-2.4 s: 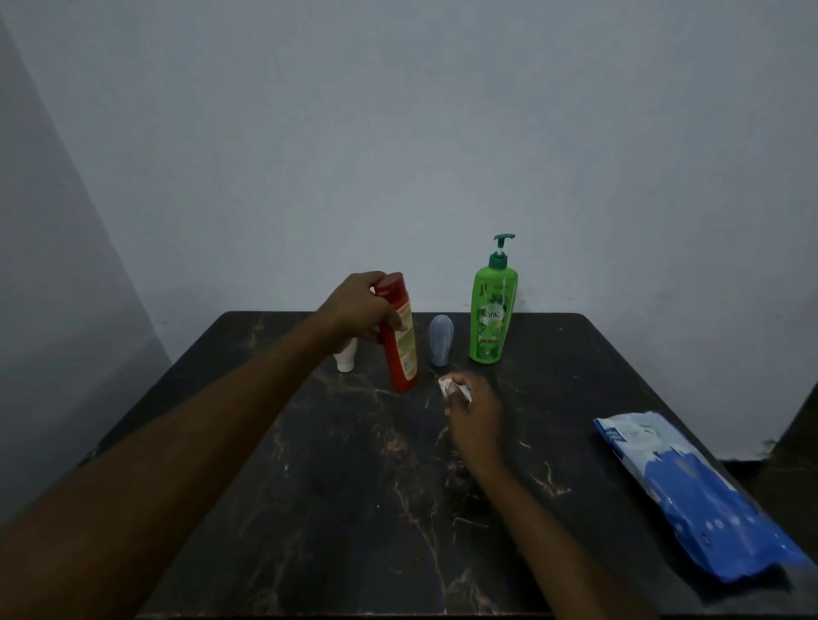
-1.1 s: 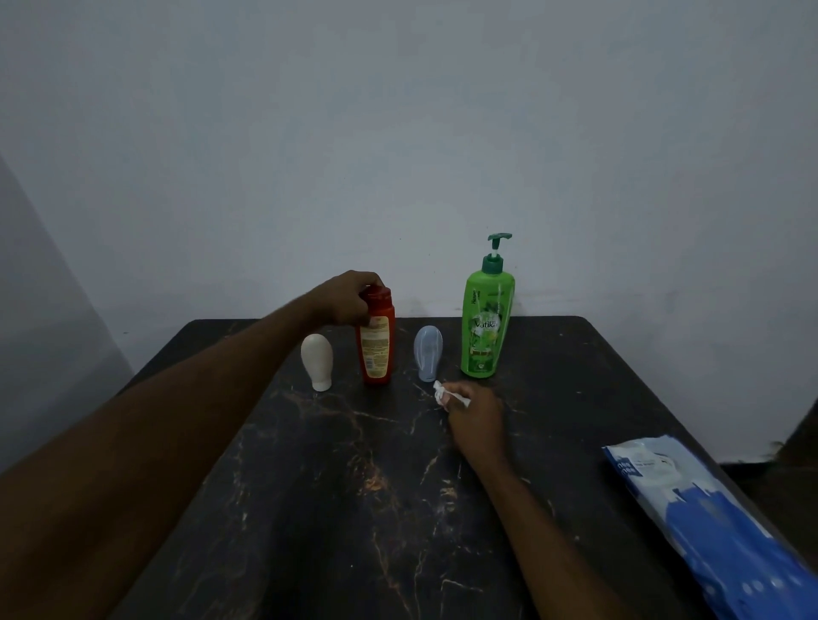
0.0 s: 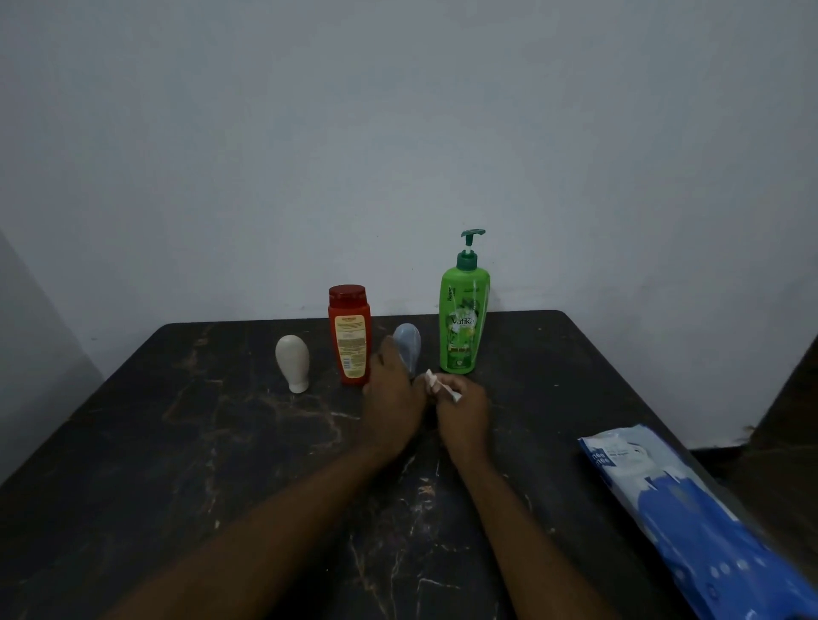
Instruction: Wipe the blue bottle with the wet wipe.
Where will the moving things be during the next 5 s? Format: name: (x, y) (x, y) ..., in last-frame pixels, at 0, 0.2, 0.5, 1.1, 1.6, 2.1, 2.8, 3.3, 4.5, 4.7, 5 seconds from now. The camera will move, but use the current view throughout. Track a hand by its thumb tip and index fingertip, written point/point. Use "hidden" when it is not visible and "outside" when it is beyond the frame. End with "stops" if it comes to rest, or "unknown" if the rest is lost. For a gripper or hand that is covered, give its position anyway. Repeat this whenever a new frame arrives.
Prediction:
small blue bottle: (408, 346) (408, 346) (416, 341) (400, 422) (428, 502) (425, 529) (423, 528) (424, 528) (424, 538) stops
white wet wipe: (440, 385) (442, 386) (440, 386) (434, 404) (455, 514) (479, 554) (434, 549) (468, 529) (439, 558) (450, 550) (461, 536)
left hand: (426, 374)/(395, 336) (430, 355)/(394, 308) (416, 343)/(402, 327) (401, 398)/(394, 390) (432, 554)/(415, 469) (407, 572)/(401, 512) (406, 556)/(405, 525) (407, 558)/(404, 529) (408, 582)/(402, 536) (408, 585)/(402, 542) (408, 586)/(400, 547)
right hand: (435, 380)/(427, 378) (436, 383)/(427, 380) (431, 378)/(424, 380) (437, 409)/(431, 398) (456, 510)/(446, 501) (470, 551)/(469, 533) (446, 549)/(436, 538) (468, 526)/(465, 511) (434, 549)/(428, 541) (442, 540)/(434, 529) (460, 531)/(454, 525)

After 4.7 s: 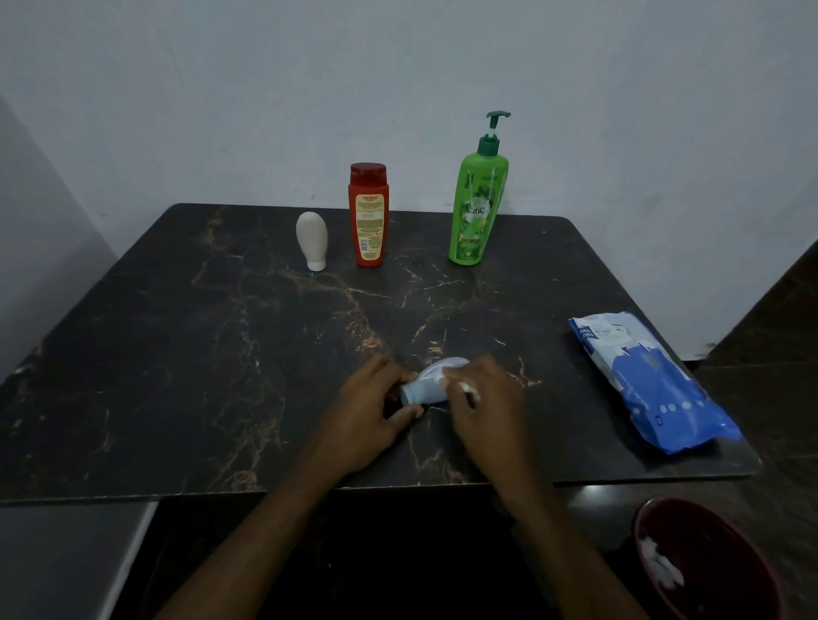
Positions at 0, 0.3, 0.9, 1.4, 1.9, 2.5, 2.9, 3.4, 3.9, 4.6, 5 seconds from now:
white wet wipe: (456, 385) (466, 377) (429, 394) (438, 371) (456, 364) (463, 366) (472, 389) (458, 383) (457, 384) (473, 379) (487, 373)
left hand: (421, 408)/(417, 378) (421, 408)/(416, 381) (420, 410)/(417, 384) (418, 412)/(411, 393) (417, 411)/(412, 393) (418, 411)/(413, 392) (422, 405)/(408, 386) (422, 397)/(409, 385) (421, 396)/(410, 383) (415, 406)/(416, 373) (404, 405)/(417, 376)
right hand: (450, 376)/(444, 370) (466, 372)/(460, 369) (438, 396)/(427, 388) (451, 374)/(436, 365) (472, 378)/(456, 355) (475, 372)/(465, 353) (477, 382)/(468, 391) (460, 378)/(455, 376) (460, 384)/(452, 379) (469, 381)/(468, 365) (483, 374)/(482, 358)

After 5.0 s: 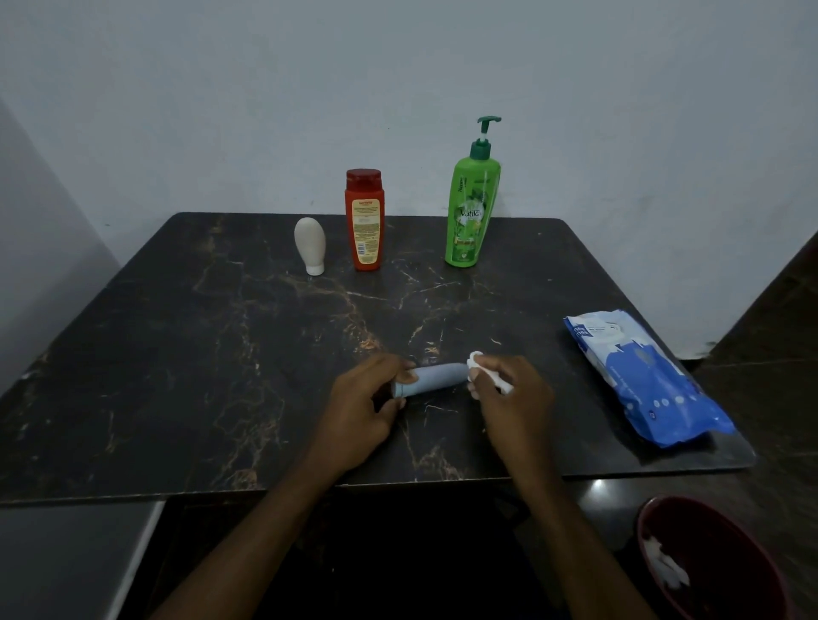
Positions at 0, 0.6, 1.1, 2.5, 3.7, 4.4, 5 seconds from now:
white wet wipe: (482, 371) (467, 381) (429, 389) (426, 390) (458, 364) (424, 373) (437, 366)
left hand: (401, 404)/(412, 374) (412, 396)/(407, 360) (413, 403)/(402, 378) (410, 405)/(404, 384) (401, 399)/(406, 393) (398, 410)/(416, 388) (402, 410)/(416, 387)
right hand: (478, 372)/(476, 356) (472, 391)/(462, 376) (427, 388)/(420, 385) (430, 390)/(419, 379) (497, 356)/(501, 333) (437, 369)/(421, 351) (450, 370)/(434, 361)

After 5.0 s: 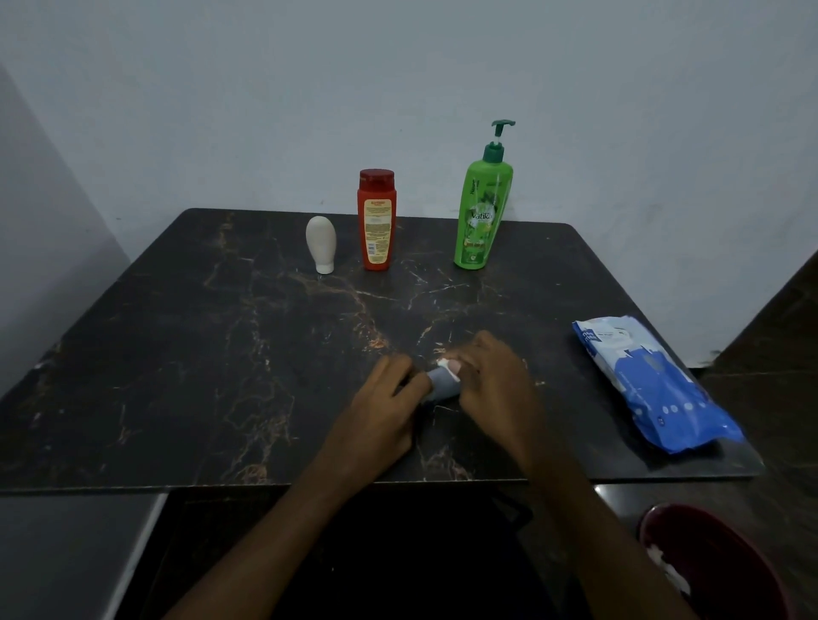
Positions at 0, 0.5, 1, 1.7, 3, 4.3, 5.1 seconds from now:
small blue bottle: (441, 382) (447, 374) (438, 359) (434, 357) (432, 396) (425, 390) (426, 389)
white wet wipe: (447, 367) (481, 359) (464, 373) (432, 392) (460, 398) (434, 369) (464, 360)
left hand: (411, 410)/(427, 387) (408, 401)/(416, 378) (418, 392)/(411, 370) (420, 396)/(406, 379) (403, 379)/(417, 351) (435, 403)/(427, 371) (421, 403)/(420, 385)
right hand: (460, 371)/(444, 362) (485, 356)/(476, 353) (468, 369)/(462, 365) (429, 381)/(418, 391) (453, 389)/(448, 393) (436, 372)/(436, 352) (467, 357)/(457, 350)

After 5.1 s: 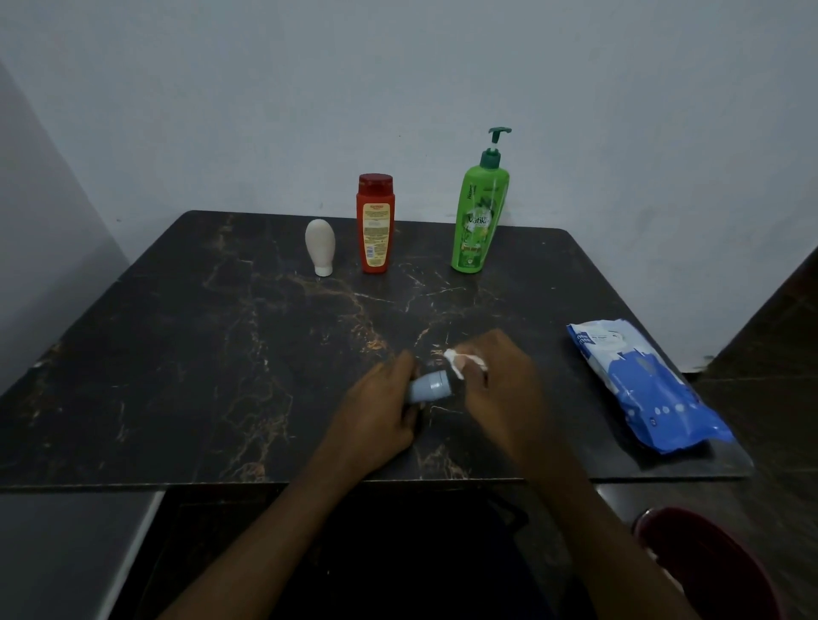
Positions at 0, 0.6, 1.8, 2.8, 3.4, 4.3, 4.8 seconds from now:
small blue bottle: (423, 389) (431, 392) (425, 386) (432, 382) (405, 367) (409, 392) (411, 393)
white wet wipe: (460, 360) (439, 364) (443, 385) (447, 364) (450, 371) (450, 383) (447, 376)
left hand: (418, 403)/(416, 385) (411, 417)/(422, 382) (434, 393)/(418, 379) (436, 398)/(429, 378) (413, 378)/(406, 373) (418, 392)/(415, 388) (419, 393)/(419, 383)
right hand: (463, 358)/(453, 351) (446, 346)/(443, 347) (452, 401)/(440, 385) (452, 362)/(433, 361) (453, 372)/(451, 360) (438, 380)/(438, 382) (436, 373)/(436, 369)

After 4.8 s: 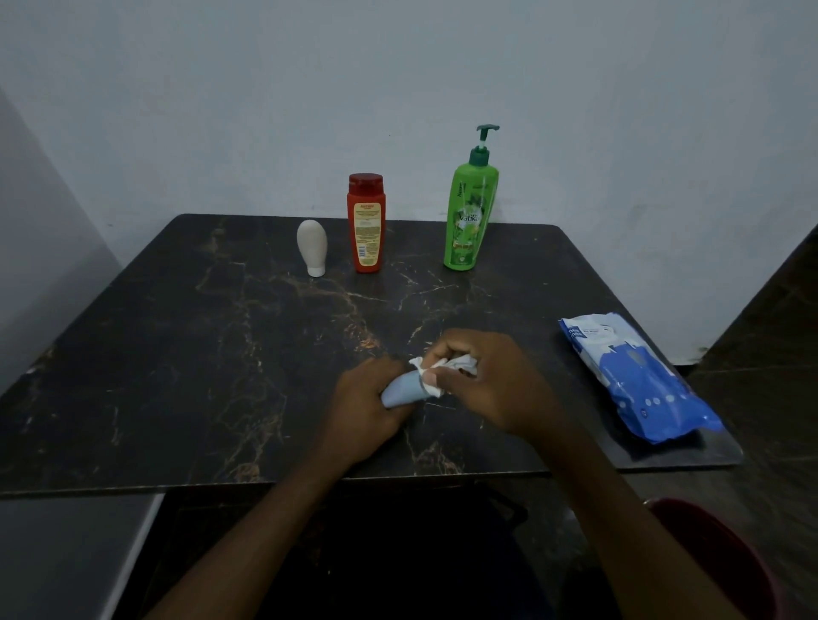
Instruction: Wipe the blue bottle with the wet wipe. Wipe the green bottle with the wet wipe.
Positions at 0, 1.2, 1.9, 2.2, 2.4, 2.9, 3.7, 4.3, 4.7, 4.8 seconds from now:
small blue bottle: (404, 390) (402, 384) (413, 385) (417, 373) (421, 351) (423, 267) (422, 239) (422, 244) stops
white wet wipe: (438, 372) (440, 378) (448, 378) (466, 368) (474, 358) (483, 305) (485, 290) stops
left hand: (412, 390)/(412, 380) (409, 391)/(410, 382) (449, 413)/(411, 379) (422, 386)/(408, 342) (408, 355)/(400, 333) (418, 255)/(425, 240) (413, 218)/(425, 215) (411, 223)/(423, 221) (418, 227)/(426, 214) (430, 225)/(431, 199)
right hand: (428, 369)/(427, 366) (425, 379)/(427, 377) (438, 374)/(436, 371) (456, 360)/(454, 356) (466, 349)/(465, 347) (478, 301)/(477, 301) (485, 286)/(482, 281) stops

